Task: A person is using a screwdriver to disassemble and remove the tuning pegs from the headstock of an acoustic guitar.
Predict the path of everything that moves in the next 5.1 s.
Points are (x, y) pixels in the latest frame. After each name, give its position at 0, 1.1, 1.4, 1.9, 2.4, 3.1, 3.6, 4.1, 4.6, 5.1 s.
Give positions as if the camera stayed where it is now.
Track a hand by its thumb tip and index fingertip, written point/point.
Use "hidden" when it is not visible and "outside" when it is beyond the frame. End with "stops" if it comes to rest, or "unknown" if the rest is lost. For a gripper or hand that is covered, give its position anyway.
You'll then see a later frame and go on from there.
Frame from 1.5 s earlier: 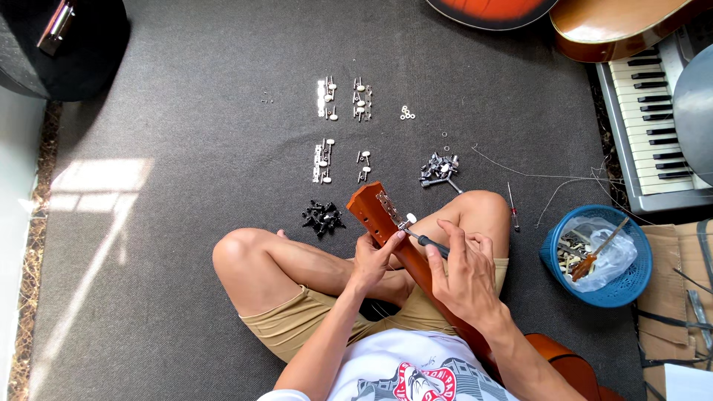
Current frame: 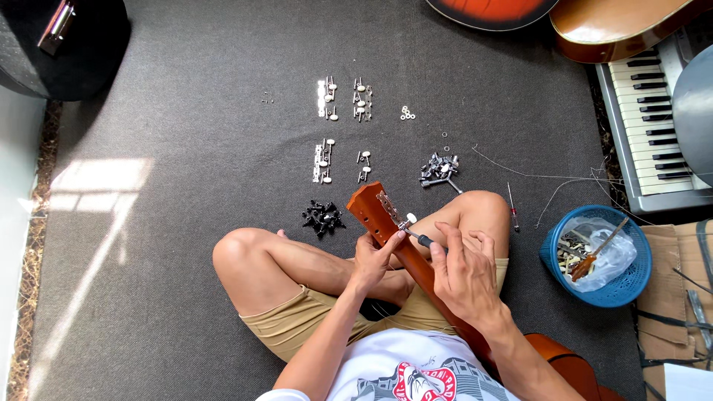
right hand: (434, 246)/(435, 224) (432, 247)/(433, 226) (438, 243)/(434, 230) (436, 248)/(430, 231) (431, 251)/(433, 234) (435, 252)/(435, 240) (435, 251)/(436, 236) (433, 248)/(432, 243) (444, 247)/(438, 238) (439, 246)/(438, 230)

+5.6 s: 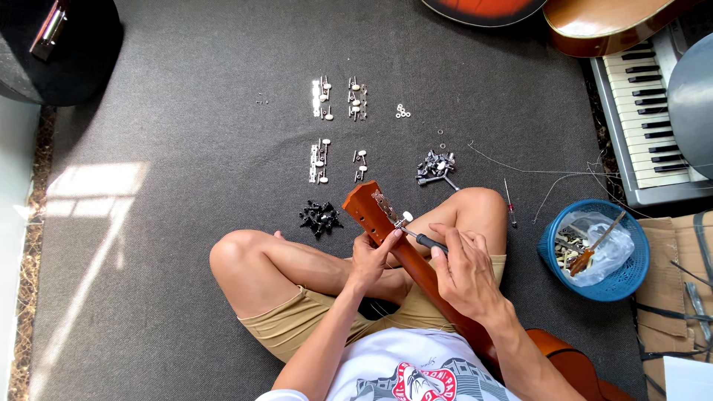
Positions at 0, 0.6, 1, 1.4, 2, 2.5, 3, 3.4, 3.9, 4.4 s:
black-handled screwdriver: (424, 241) (425, 240) (424, 240) (421, 241) (422, 240) (426, 233) (428, 226) (425, 225) (446, 233) (476, 213)
left hand: (399, 232)/(394, 231) (399, 232)/(394, 231) (400, 230)/(395, 231) (400, 232)/(394, 231) (398, 232)/(394, 234) (399, 233)/(394, 232) (399, 231)/(395, 230) (399, 231)/(395, 230) (400, 229)/(397, 229) (375, 240)/(379, 235)
right hand: (436, 248)/(430, 229) (438, 243)/(436, 226) (435, 247)/(433, 234) (429, 251)/(426, 234) (429, 243)/(429, 231) (436, 234)/(435, 222) (434, 229)/(436, 213) (430, 233)/(427, 215) (460, 240)/(440, 220) (472, 210)/(462, 208)

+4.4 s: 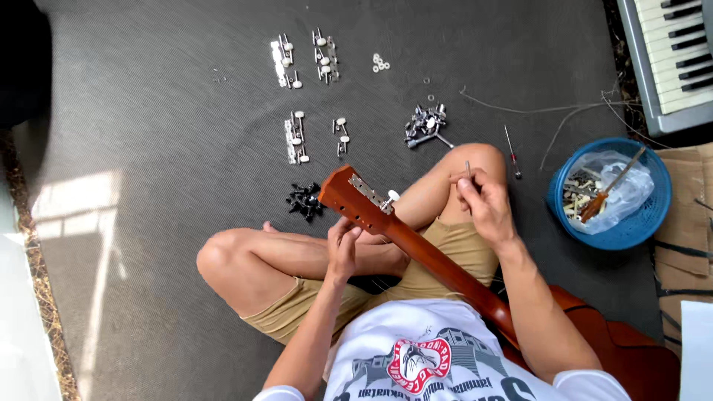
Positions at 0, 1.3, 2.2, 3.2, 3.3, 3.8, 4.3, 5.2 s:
black-handled screwdriver: (470, 184) hidden hidden hidden hidden (401, 262) (413, 267) (421, 255)
small metal string post: hidden (278, 202) (292, 194) (294, 195) (290, 203) (377, 263) (382, 266) (377, 246)
small tuner gear with screw: hidden hidden (325, 188) (356, 153) (359, 149) (371, 268) (382, 273) (381, 249)
left hand: (363, 225)/(368, 217) (281, 204)/(277, 196) (292, 197)/(292, 191) (295, 199)/(293, 192) (292, 207)/(291, 201) (379, 266)/(381, 253) (386, 272)/(388, 264) (376, 248)/(377, 243)
right hand: (464, 181)/(453, 179) (339, 182)/(336, 178) (327, 188)/(326, 183) (355, 194)/(355, 193) (365, 142)/(359, 151) (372, 267)/(370, 268) (383, 273)/(384, 274) (383, 257)/(380, 253)

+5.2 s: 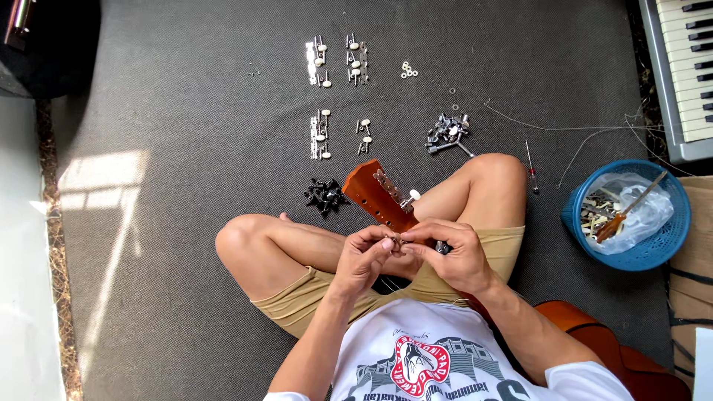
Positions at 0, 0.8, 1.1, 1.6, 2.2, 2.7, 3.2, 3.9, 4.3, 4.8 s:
reddish-brown acoustic guitar: (470, 299) (470, 299) (470, 299) (470, 299) (470, 299) (470, 299) (470, 299) (470, 299) (470, 299) (461, 283)
black-handled screwdriver: (442, 246) (442, 240) (435, 240) (436, 234) (438, 225) (467, 176) (382, 110) (392, 104) (440, 155) (428, 192)
small metal string post: (394, 239) (396, 234) (393, 229) (393, 228) (394, 227) (318, 180) (335, 129) (356, 116) stops
small tuner gear with screw: (400, 241) (400, 235) (397, 229) (397, 229) (399, 225) (428, 169) (366, 117) hidden hidden hidden
left hand: (393, 241)/(394, 237) (396, 238)/(395, 230) (396, 233)/(395, 226) (396, 232)/(395, 225) (397, 232)/(395, 223) (320, 190)/(315, 174) (338, 133)/(335, 131) (358, 116)/(356, 115) (356, 120)/(355, 123) (342, 195)/(352, 200)
right hand: (404, 245)/(402, 241) (402, 238)/(401, 235) (400, 232)/(394, 229) (401, 229)/(394, 227) (403, 224)/(397, 221) (433, 168)/(430, 158) (369, 117)/(368, 113) (377, 116)/(377, 110) (419, 151)/(416, 153) (404, 190)/(397, 183)

